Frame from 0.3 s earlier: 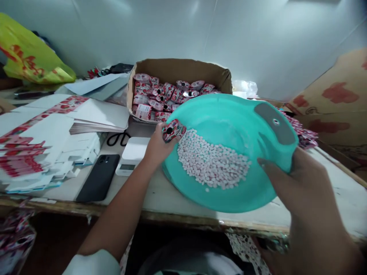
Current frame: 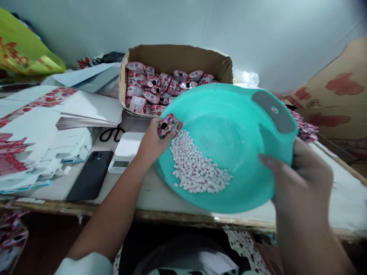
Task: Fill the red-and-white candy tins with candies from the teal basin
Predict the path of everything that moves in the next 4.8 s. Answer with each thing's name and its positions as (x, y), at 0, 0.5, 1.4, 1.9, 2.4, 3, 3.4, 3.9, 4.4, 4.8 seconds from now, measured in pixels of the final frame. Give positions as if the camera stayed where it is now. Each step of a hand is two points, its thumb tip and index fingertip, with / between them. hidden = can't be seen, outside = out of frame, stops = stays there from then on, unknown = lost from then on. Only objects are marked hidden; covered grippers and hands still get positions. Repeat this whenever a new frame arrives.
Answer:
teal plastic basin: (225, 147) (229, 144) (222, 147) (219, 148) (229, 151) (233, 155) stops
red-and-white candy tin: (169, 126) (173, 128) (175, 131) (173, 130) (180, 131) (203, 141) (201, 140) (203, 138) stops
left hand: (174, 134)/(163, 122) (177, 137)/(168, 125) (181, 139)/(170, 126) (181, 136)/(170, 125) (185, 135)/(175, 124) (198, 146)/(201, 136) (198, 144)/(200, 140) (209, 145)/(202, 141) (205, 145)/(200, 135) (203, 145)/(200, 135)
right hand: (258, 159)/(262, 151) (269, 152)/(279, 119) (196, 143)/(187, 135) (206, 194)/(185, 165) (211, 187)/(195, 168) (210, 182)/(199, 168) (214, 142)/(209, 137) (212, 139)/(206, 130) (230, 150)/(222, 143) (226, 195)/(198, 167)

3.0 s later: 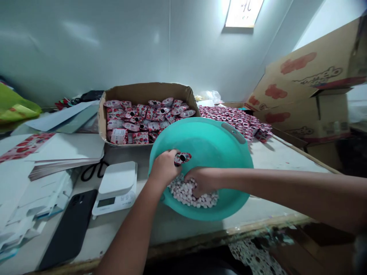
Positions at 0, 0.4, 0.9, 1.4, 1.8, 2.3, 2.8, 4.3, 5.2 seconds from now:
red-and-white candy tin: (182, 159) (179, 158) (180, 157) (179, 156) (180, 156) (182, 158) (182, 162) (178, 156) (184, 167)
left hand: (178, 165)/(180, 155) (178, 163)/(179, 158) (186, 162)/(180, 159) (183, 163)/(178, 154) (182, 162)/(178, 154) (183, 164)/(178, 156) (179, 167)/(179, 162) (178, 164)/(175, 156) (185, 174)/(182, 166)
right hand: (196, 197)/(185, 185) (189, 159)/(185, 155) (186, 157)/(181, 149) (205, 162)/(198, 156) (211, 207)/(183, 184) (209, 208)/(190, 200) (194, 160)/(187, 157) (211, 216)/(181, 194) (193, 168)/(193, 163)

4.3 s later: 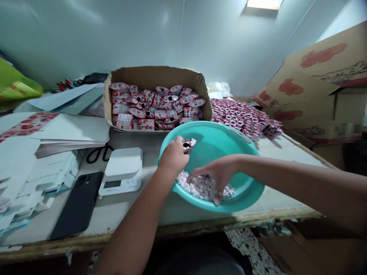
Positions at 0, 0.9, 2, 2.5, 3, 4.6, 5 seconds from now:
red-and-white candy tin: (188, 145) (194, 156) (191, 147) (195, 147) (196, 146) (126, 152) (126, 152)
left hand: (186, 153)/(184, 146) (193, 164)/(191, 155) (192, 153)/(186, 142) (195, 155)/(189, 137) (196, 153)/(187, 134) (133, 128)/(130, 121) (158, 130)/(151, 119)
right hand: (220, 205)/(188, 182) (203, 157)/(203, 153) (197, 150)/(184, 147) (200, 142)/(185, 139) (202, 147)/(187, 144) (210, 191)/(192, 183) (233, 191)/(215, 172)

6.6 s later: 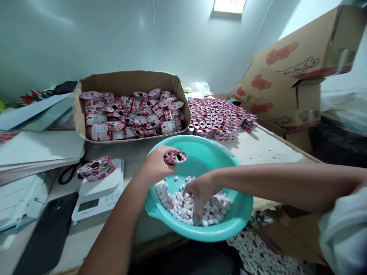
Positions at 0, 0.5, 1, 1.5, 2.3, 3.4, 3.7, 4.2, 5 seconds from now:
red-and-white candy tin: (175, 158) (171, 160) (170, 158) (169, 159) (170, 157) (169, 160) (171, 164) (167, 159) (164, 153)
left hand: (173, 169)/(180, 156) (175, 168)/(173, 158) (177, 166)/(174, 160) (176, 164)/(175, 162) (173, 163)/(170, 155) (170, 167)/(169, 159) (174, 171)/(175, 161) (170, 167)/(170, 157) (165, 161)/(165, 151)
right hand: (205, 227)/(187, 207) (190, 173)/(187, 164) (177, 162)/(172, 154) (173, 160)/(167, 155) (196, 223)/(193, 201) (174, 195)/(179, 190) (175, 167)/(176, 160) (183, 149)/(181, 151) (195, 217)/(165, 197)

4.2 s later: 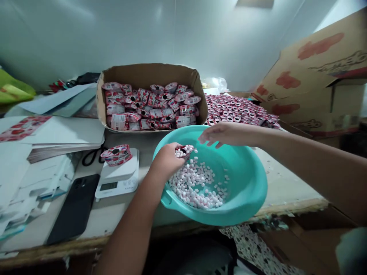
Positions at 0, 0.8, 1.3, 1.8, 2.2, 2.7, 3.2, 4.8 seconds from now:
red-and-white candy tin: (183, 152) (180, 146) (184, 149) (184, 154) (185, 154) (186, 150) (186, 149) (192, 144)
left hand: (185, 159)/(186, 150) (181, 153)/(181, 144) (187, 155)/(186, 147) (189, 159)/(189, 160) (189, 158)/(189, 156) (190, 156)/(183, 136) (186, 152)/(184, 150) (188, 151)/(182, 151)
right hand: (201, 143)/(198, 145) (207, 210)/(177, 188) (214, 211)/(193, 206) (190, 155)/(188, 152) (192, 150)/(186, 141) (193, 155)/(186, 154) (198, 153)/(189, 146) (198, 148)/(194, 139)

